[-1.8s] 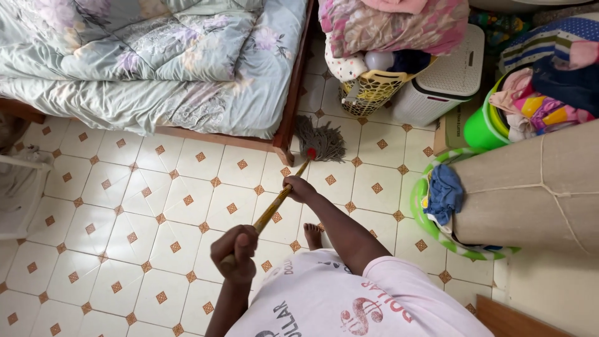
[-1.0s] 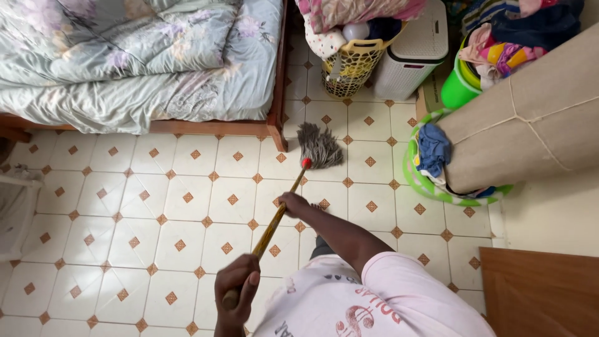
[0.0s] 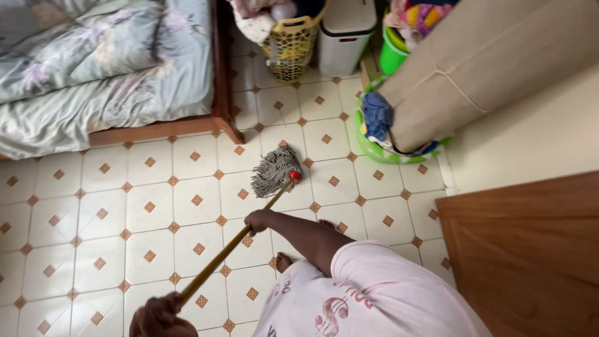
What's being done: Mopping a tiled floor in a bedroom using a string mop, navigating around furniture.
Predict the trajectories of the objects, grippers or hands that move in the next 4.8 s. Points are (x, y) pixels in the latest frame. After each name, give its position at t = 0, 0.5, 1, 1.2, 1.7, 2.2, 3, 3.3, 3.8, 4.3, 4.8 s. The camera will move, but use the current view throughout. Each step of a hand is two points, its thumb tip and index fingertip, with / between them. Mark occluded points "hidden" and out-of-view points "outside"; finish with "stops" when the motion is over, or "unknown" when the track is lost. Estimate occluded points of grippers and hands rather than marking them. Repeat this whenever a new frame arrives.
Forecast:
grey string mop with yellow handle: (294, 176) (370, 170) (439, 221) (417, 230) (323, 222) (268, 251) (363, 223) (393, 230) (328, 283) outside outside
left hand: (141, 312)/(161, 328) (225, 199)/(242, 220) (296, 183)/(299, 204) (292, 212)/(287, 236) outside outside outside (346, 336)/(354, 335) outside outside outside
right hand: (251, 237)/(251, 231) (299, 203)/(302, 198) (352, 220)/(354, 217) (341, 228)/(345, 229) (281, 244)/(285, 242) (253, 288)/(254, 283) (314, 249)/(319, 246) (349, 245)/(354, 243) (304, 274)/(306, 272) outside outside

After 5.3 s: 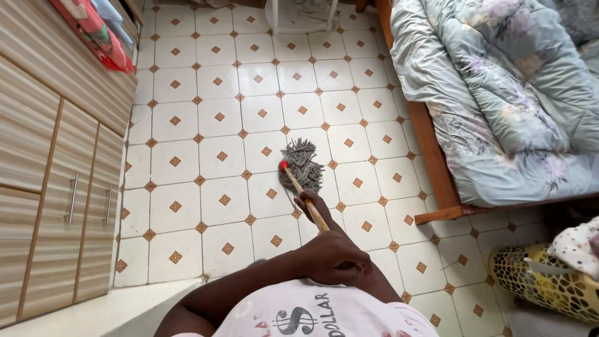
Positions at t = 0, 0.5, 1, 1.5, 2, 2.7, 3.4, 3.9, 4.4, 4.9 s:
grey string mop with yellow handle: (285, 166) (287, 121) (284, 54) (289, 22) outside outside outside outside outside outside
left hand: (357, 268)/(367, 274) (331, 198)/(341, 203) (323, 94)/(326, 100) (314, 69)/(316, 72) (323, 12)/(325, 15) outside outside outside outside outside
right hand: (294, 198)/(300, 204) (286, 161)/(294, 168) (288, 104)/(292, 110) (292, 81)/(296, 84) (299, 41)/(303, 43) (300, 7)/(306, 9) outside outside (261, 7)/(263, 5) (296, 26)/(300, 25)

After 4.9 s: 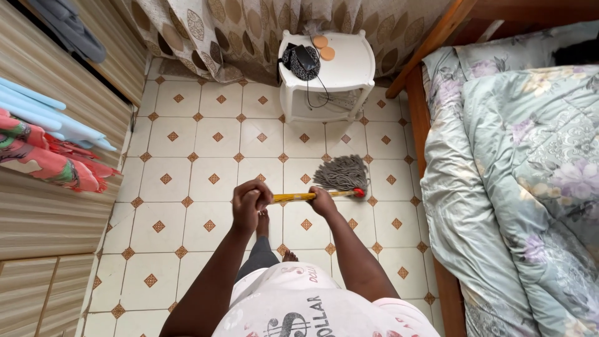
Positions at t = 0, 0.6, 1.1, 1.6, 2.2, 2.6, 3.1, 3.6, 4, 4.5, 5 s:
grey string mop with yellow handle: (358, 193) (368, 232) (304, 201) (221, 173) (240, 210) (295, 209) (350, 226) (306, 253) (210, 267) (127, 307) (225, 307)
left hand: (261, 194)/(269, 202) (262, 210)/(272, 218) (189, 233)/(201, 239) (95, 240)/(122, 234) (48, 265)/(76, 243) (142, 225)/(174, 222) (240, 231)/(254, 249) (155, 319)/outside outside outside outside
right hand: (304, 201)/(309, 198) (311, 232)/(317, 228) (264, 216)/(262, 214) (196, 207)/(196, 199) (202, 233)/(206, 227) (247, 221)/(250, 215) (301, 231)/(305, 224) (268, 256)/(270, 256) (196, 277)/(197, 276) (135, 333)/(137, 326) (196, 320)/(200, 313)

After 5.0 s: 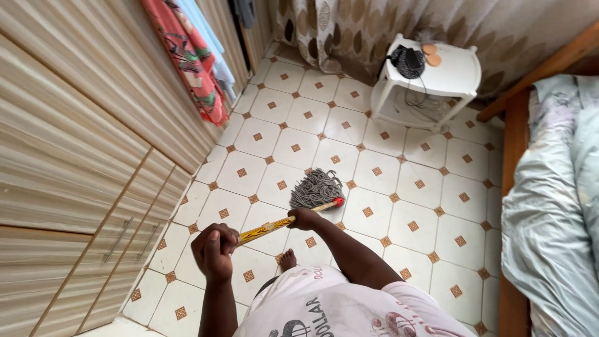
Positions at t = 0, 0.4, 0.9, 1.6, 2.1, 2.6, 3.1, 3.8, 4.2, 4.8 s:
grey string mop with yellow handle: (338, 201) (397, 232) (450, 269) (362, 283) (245, 280) (263, 325) outside outside outside outside
left hand: (214, 233)/(232, 245) (308, 260)/(317, 276) (379, 327)/outside outside outside outside outside outside outside outside
right hand: (288, 227)/(292, 223) (341, 244)/(343, 237) (382, 273)/(387, 275) (312, 280)/(320, 283) (235, 296)/(244, 293) (232, 326)/(238, 319) (303, 328)/(306, 319) outside outside outside

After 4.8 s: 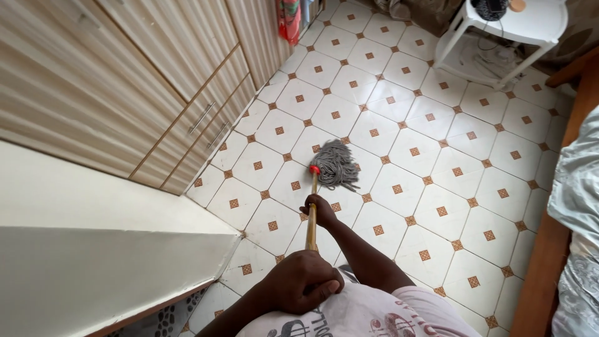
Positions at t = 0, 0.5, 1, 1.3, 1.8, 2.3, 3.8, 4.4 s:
grey string mop with yellow handle: (314, 169) (302, 163) (328, 107) (344, 81) (348, 40) (347, 0) outside outside
left hand: (336, 282)/(332, 292) (323, 231)/(299, 241) (388, 130)/(360, 145) (396, 109)/(374, 120) (387, 42)/(366, 51) outside outside outside
right hand: (300, 208)/(308, 208) (293, 197)/(303, 201) (322, 149)/(330, 150) (333, 129)/(338, 131) (336, 95)/(341, 98) (333, 60)/(336, 65) outside outside

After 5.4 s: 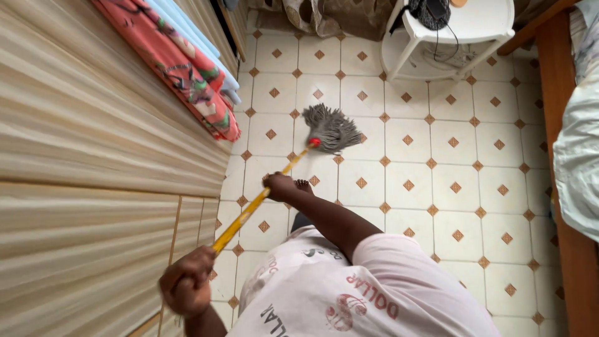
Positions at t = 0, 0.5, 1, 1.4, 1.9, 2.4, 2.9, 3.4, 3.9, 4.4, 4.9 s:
grey string mop with yellow handle: (314, 142) (263, 197) (339, 191) (420, 194) (480, 200) (432, 235) (320, 307) outside outside (493, 305) outside
right hand: (266, 194)/(267, 192) (224, 261)/(223, 256) (268, 249)/(266, 240) (332, 225)/(331, 216) (395, 223)/(397, 223) (358, 259)/(362, 257) (292, 324)/(297, 316) outside outside (410, 306)/(409, 300) outside

